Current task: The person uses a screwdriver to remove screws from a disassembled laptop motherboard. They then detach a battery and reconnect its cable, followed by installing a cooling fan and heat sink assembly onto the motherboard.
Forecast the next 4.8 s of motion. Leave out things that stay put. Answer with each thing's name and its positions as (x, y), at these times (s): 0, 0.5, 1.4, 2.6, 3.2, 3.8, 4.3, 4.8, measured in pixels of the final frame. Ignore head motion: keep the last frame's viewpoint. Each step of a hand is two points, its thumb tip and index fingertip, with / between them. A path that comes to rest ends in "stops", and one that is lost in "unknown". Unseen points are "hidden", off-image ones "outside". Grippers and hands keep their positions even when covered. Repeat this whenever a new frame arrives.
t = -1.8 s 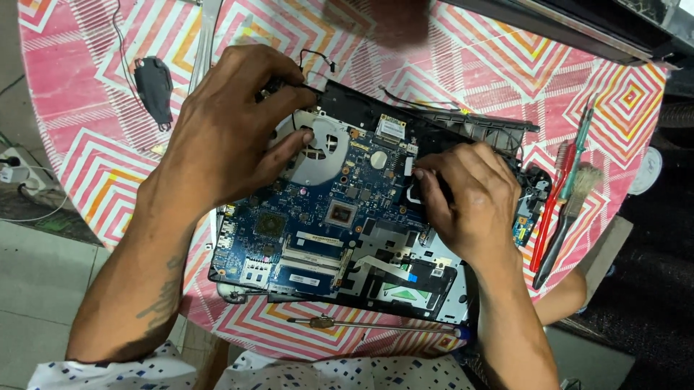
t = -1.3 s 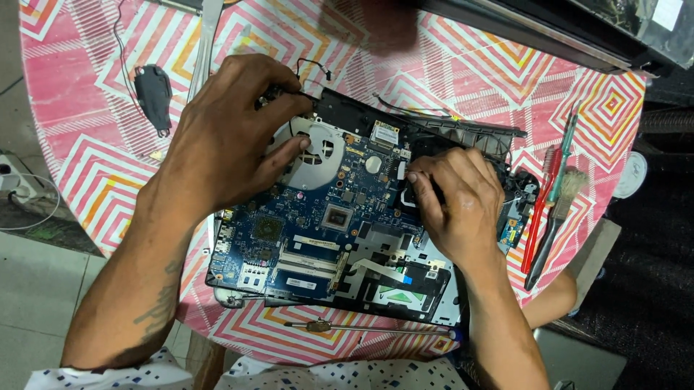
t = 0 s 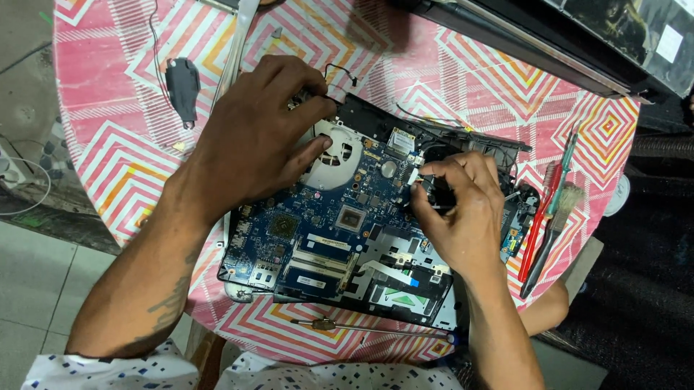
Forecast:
long white ribbon cable: (411, 202) (413, 204) (418, 210) (427, 213) (419, 210) (415, 209) (412, 202) (409, 209)
right hand: (416, 186)/(423, 171) (416, 186)/(421, 172) (442, 183)/(435, 177) (436, 186)/(423, 181) (424, 188)/(422, 177) (415, 183)/(421, 171) (417, 190)/(422, 172) (414, 183)/(420, 174)

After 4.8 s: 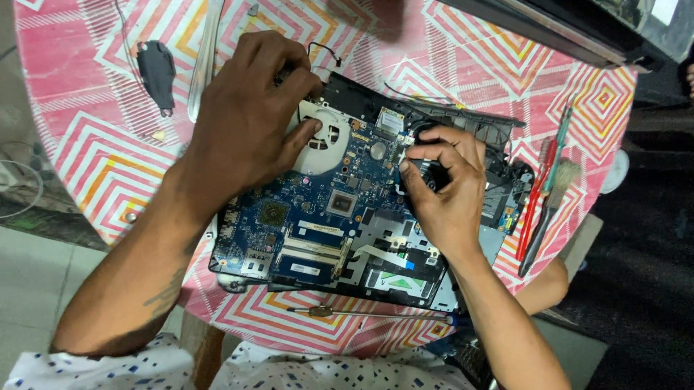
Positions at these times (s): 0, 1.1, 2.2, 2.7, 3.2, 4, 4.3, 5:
long white ribbon cable: (400, 192) (397, 186) (450, 204) (444, 202) (458, 205) (448, 237) (471, 213) (464, 205)
left hand: (317, 122)/(310, 80) (325, 128)/(307, 87) (416, 162)/(418, 156) (407, 161)/(412, 155) (414, 195)/(410, 182) (421, 218)/(419, 212) (406, 155)/(419, 148) (374, 115)/(376, 111)
right hand: (404, 165)/(410, 155) (406, 162)/(405, 157) (511, 243)/(510, 244) (510, 237)/(510, 239) (515, 259)/(517, 254) (497, 243)/(494, 236) (502, 251)/(505, 247) (508, 254)/(507, 250)

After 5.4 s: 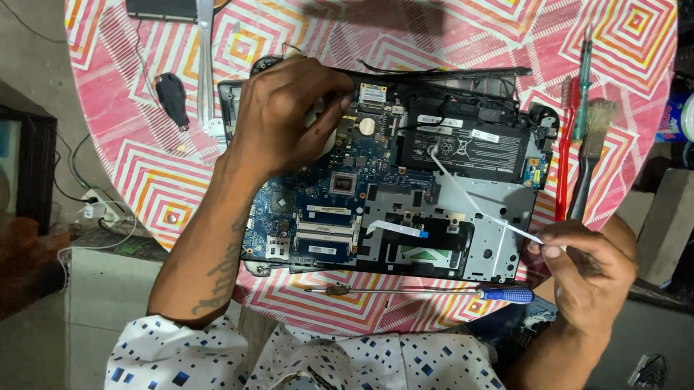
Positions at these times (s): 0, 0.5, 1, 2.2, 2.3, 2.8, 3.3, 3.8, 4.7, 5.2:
long white ribbon cable: (474, 205) (421, 157) (519, 174) (523, 164) (523, 164) (520, 163) (523, 164) stops
left hand: (345, 95)/(346, 89) (480, 225)/(498, 203) (521, 172)/(535, 169) (517, 159)/(524, 152) (515, 161)/(525, 152) (523, 161)/(530, 155) stops
right hand: (547, 244)/(549, 239) (508, 228)/(510, 218) (577, 195)/(577, 189) (566, 184)/(558, 161) (566, 185)/(557, 164) (564, 185)/(557, 164) (564, 180)/(553, 163) stops

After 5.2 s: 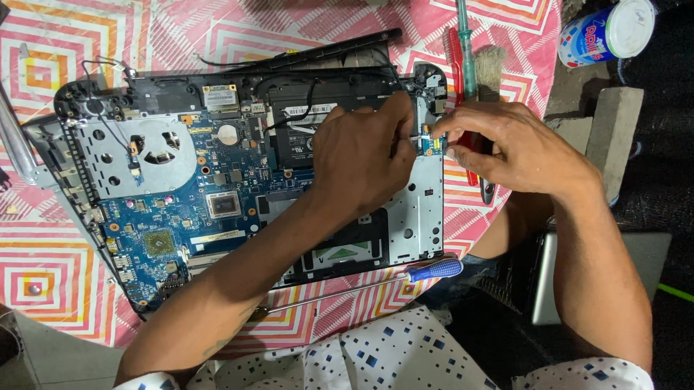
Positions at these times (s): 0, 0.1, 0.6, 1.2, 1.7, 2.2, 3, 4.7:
long white ribbon cable: (413, 138) (413, 138) (414, 139) (415, 138) (409, 138) (349, 149) (299, 136) (286, 163)
left hand: (399, 143)/(401, 135) (399, 143)/(401, 135) (401, 144)/(401, 135) (402, 144)/(401, 133) (404, 149)/(392, 133) (199, 110)/(209, 91) (145, 103)/(139, 104) (140, 105)/(134, 110)
right hand: (451, 151)/(434, 136) (450, 151)/(435, 136) (449, 151)/(433, 135) (450, 154)/(435, 137) (458, 156)/(451, 128) (431, 150)/(428, 139) (299, 162)/(293, 139) outside

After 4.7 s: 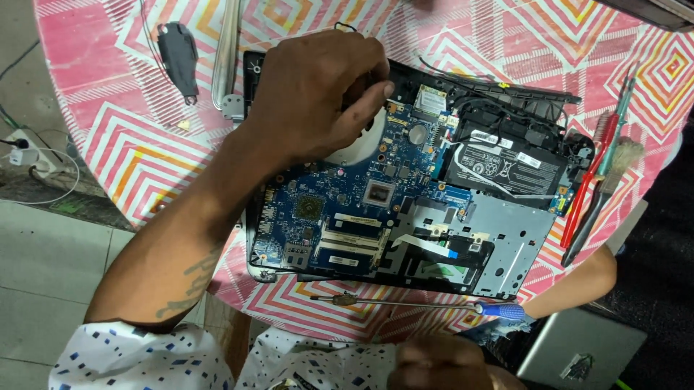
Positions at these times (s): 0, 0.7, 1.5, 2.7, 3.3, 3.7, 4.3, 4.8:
long white ribbon cable: (493, 185) (493, 185) (493, 185) (493, 185) (478, 146) (446, 170) stops
right hand: outside outside/(372, 382) outside (494, 220)/(479, 257) (469, 152)/(467, 148) (458, 173)/(453, 180) (447, 179)/(449, 167) (449, 180)/(447, 168)

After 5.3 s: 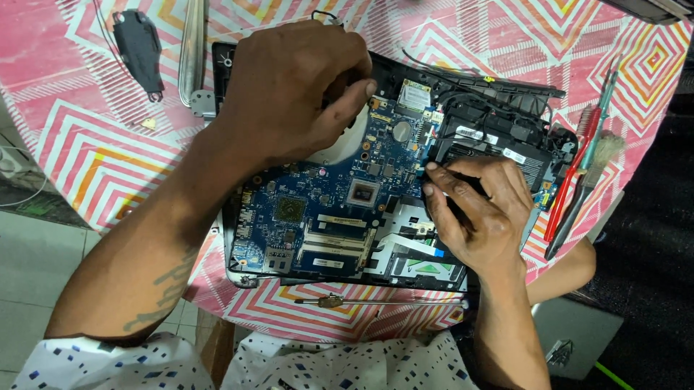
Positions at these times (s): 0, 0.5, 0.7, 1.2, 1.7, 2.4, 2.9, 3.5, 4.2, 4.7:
long white ribbon cable: (424, 168) (431, 177) (421, 173) (431, 176) (433, 174) (432, 175) (429, 175) (442, 179) (448, 186) (450, 189)
right hand: (431, 181)/(429, 166) (431, 171)/(428, 172) (432, 171)/(428, 174) (432, 169)/(429, 173) (429, 166)/(426, 170) (427, 167)/(425, 168) (423, 173)/(426, 169) (439, 174)/(437, 175) (447, 186)/(448, 180) (467, 194)/(465, 187)

